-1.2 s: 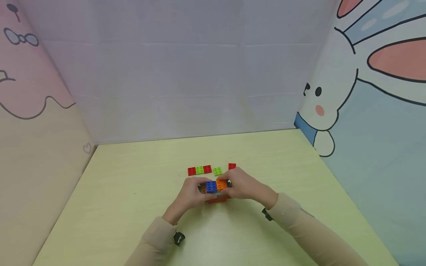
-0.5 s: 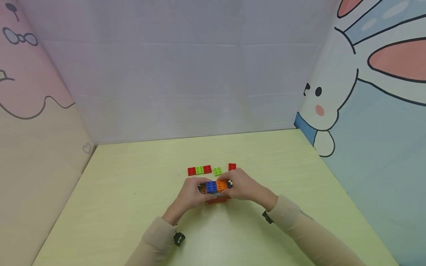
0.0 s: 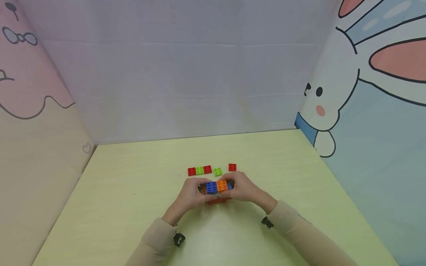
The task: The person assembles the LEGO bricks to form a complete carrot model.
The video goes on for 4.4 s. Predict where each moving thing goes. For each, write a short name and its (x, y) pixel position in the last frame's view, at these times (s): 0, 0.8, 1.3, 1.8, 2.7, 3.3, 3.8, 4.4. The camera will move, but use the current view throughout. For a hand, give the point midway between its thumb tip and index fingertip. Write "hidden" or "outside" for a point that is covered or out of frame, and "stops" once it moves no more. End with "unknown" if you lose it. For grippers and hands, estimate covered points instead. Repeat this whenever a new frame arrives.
red square LEGO plate: (192, 171) (192, 171) (192, 171) (193, 174) (191, 174) (201, 177) (207, 182) (208, 187)
left hand: (215, 192) (204, 172) (194, 170) (194, 172) (193, 174) (204, 177) (211, 184) (212, 187)

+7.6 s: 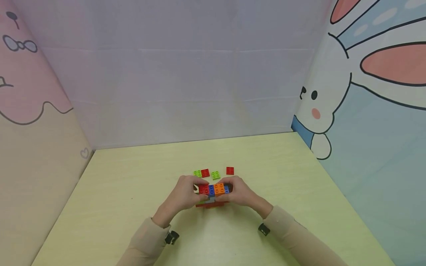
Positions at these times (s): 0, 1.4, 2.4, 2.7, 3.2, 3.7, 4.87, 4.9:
red square LEGO plate: (230, 171) (230, 171) (229, 172) (230, 172) (232, 172) (230, 174) (227, 182) (226, 183)
right hand: (213, 194) (227, 169) (225, 173) (226, 174) (228, 173) (226, 176) (222, 186) (222, 186)

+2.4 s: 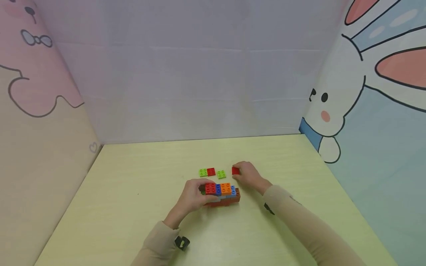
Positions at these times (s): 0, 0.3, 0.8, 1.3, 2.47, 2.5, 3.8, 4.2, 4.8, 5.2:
red square LEGO plate: (236, 171) (236, 172) (239, 171) (237, 173) (234, 180) (234, 181) (231, 185) stops
right hand: (231, 172) (232, 173) (234, 172) (233, 174) (229, 184) (229, 184) (226, 188) stops

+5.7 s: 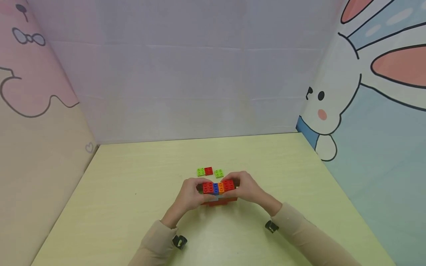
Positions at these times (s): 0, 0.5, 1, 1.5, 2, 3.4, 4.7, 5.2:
red square LEGO plate: (208, 171) (208, 171) (208, 171) (208, 171) (209, 171) (212, 174) (218, 185) (218, 185)
left hand: (215, 192) (215, 192) (206, 169) (209, 168) (209, 172) (213, 175) (219, 189) (218, 190)

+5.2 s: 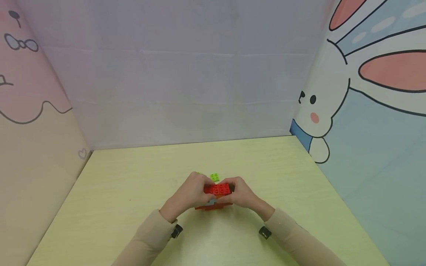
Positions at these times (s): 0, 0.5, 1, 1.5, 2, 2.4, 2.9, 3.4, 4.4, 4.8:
left hand: (214, 194) (214, 193) (214, 193) (212, 196) (215, 194) (215, 193) (213, 195) (199, 180) stops

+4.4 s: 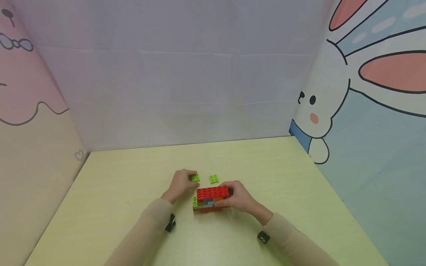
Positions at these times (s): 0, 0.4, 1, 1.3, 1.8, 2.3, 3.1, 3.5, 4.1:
lime green square LEGO plate: (196, 177) (195, 177) (193, 180) (191, 177) (190, 175) (192, 181) (195, 191) stops
left hand: (197, 178) (196, 178) (194, 179) (192, 178) (192, 176) (194, 183) (198, 192) stops

